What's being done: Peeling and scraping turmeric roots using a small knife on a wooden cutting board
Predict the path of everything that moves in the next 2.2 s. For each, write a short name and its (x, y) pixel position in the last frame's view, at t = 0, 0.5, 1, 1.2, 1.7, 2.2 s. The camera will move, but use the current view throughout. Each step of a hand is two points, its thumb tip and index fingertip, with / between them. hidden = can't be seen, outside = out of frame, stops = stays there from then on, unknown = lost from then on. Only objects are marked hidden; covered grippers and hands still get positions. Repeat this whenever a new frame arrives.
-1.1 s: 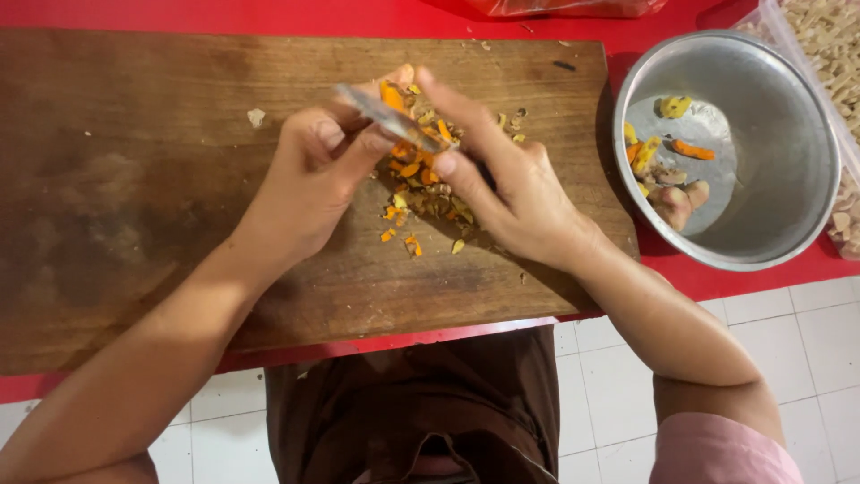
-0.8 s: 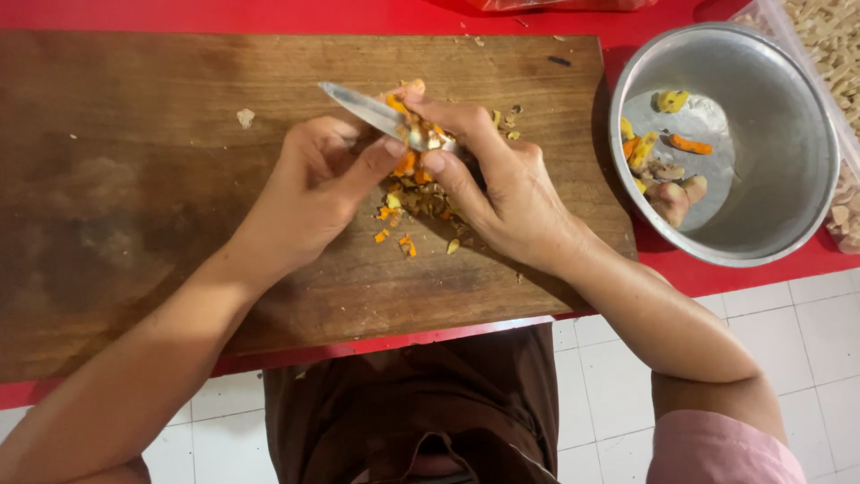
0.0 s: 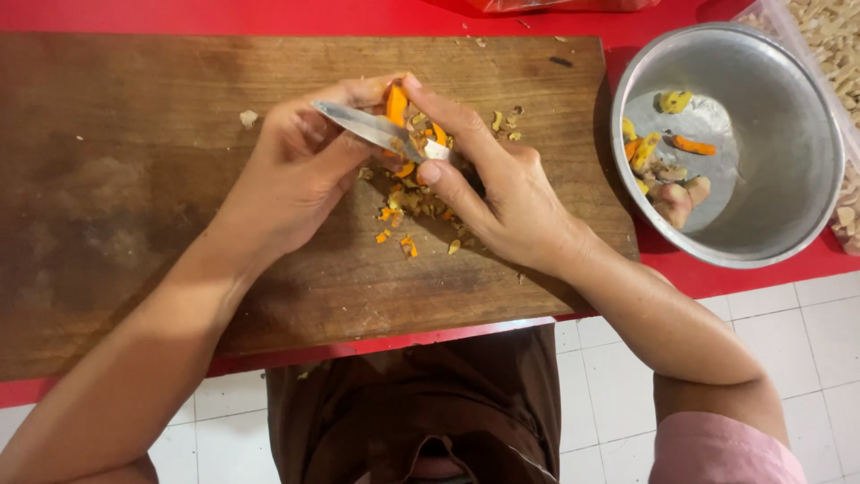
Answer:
small paring knife: (396, 140) (435, 80) (397, 126) (413, 99) (399, 135) (407, 132)
orange turmeric root piece: (395, 110) (417, 139) (403, 129) (411, 139) (397, 111) (400, 111)
left hand: (391, 130)/(407, 95) (411, 151)/(438, 115) (394, 139)/(414, 129) (409, 151)/(430, 119) (394, 144)/(416, 114) (388, 147)/(401, 120)
right hand: (429, 166)/(419, 91) (456, 124)/(448, 90) (433, 157)/(423, 99) (448, 142)/(436, 95) (435, 164)/(421, 93) (437, 162)/(421, 95)

